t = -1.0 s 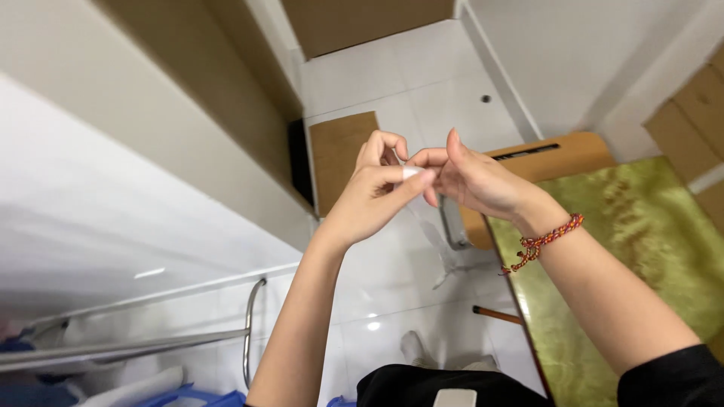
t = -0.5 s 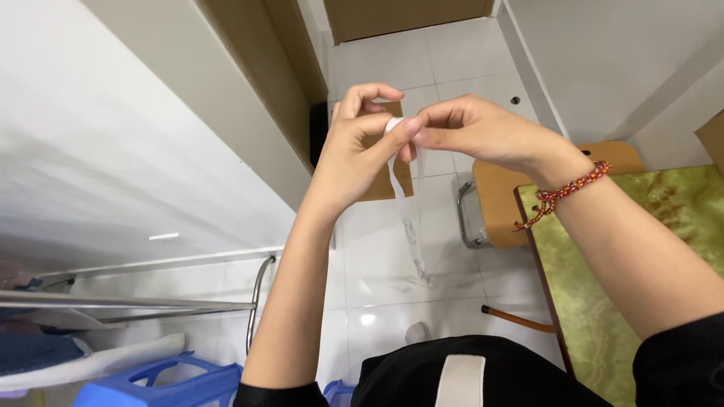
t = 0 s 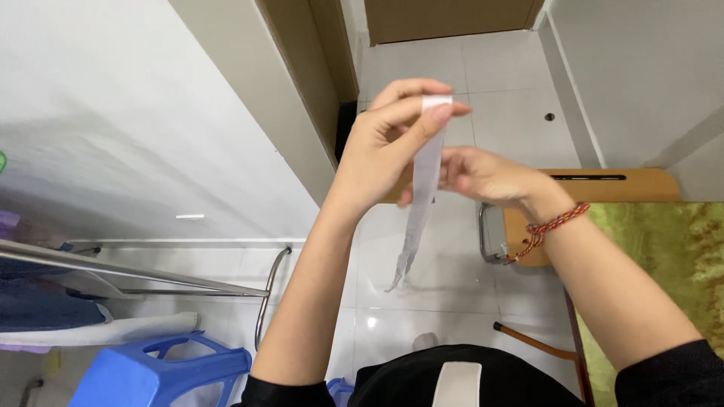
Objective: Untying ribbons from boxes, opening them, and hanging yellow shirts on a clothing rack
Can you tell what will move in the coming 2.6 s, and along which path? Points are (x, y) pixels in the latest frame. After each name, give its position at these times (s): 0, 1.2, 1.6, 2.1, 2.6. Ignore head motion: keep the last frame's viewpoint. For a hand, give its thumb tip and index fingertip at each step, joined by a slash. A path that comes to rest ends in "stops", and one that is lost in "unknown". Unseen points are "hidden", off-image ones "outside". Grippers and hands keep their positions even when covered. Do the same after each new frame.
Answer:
white ribbon: (423, 187) (500, 178) (474, 230) (450, 237) (486, 233)
left hand: (440, 110)/(458, 110) (469, 197)/(510, 218) (486, 224)/(486, 234) (485, 198)/(468, 221) (550, 180)/(497, 194)
right hand: (445, 191)/(411, 188) (537, 99)/(507, 89) (536, 175)/(525, 168) (460, 241)/(451, 242) (523, 124)/(450, 144)

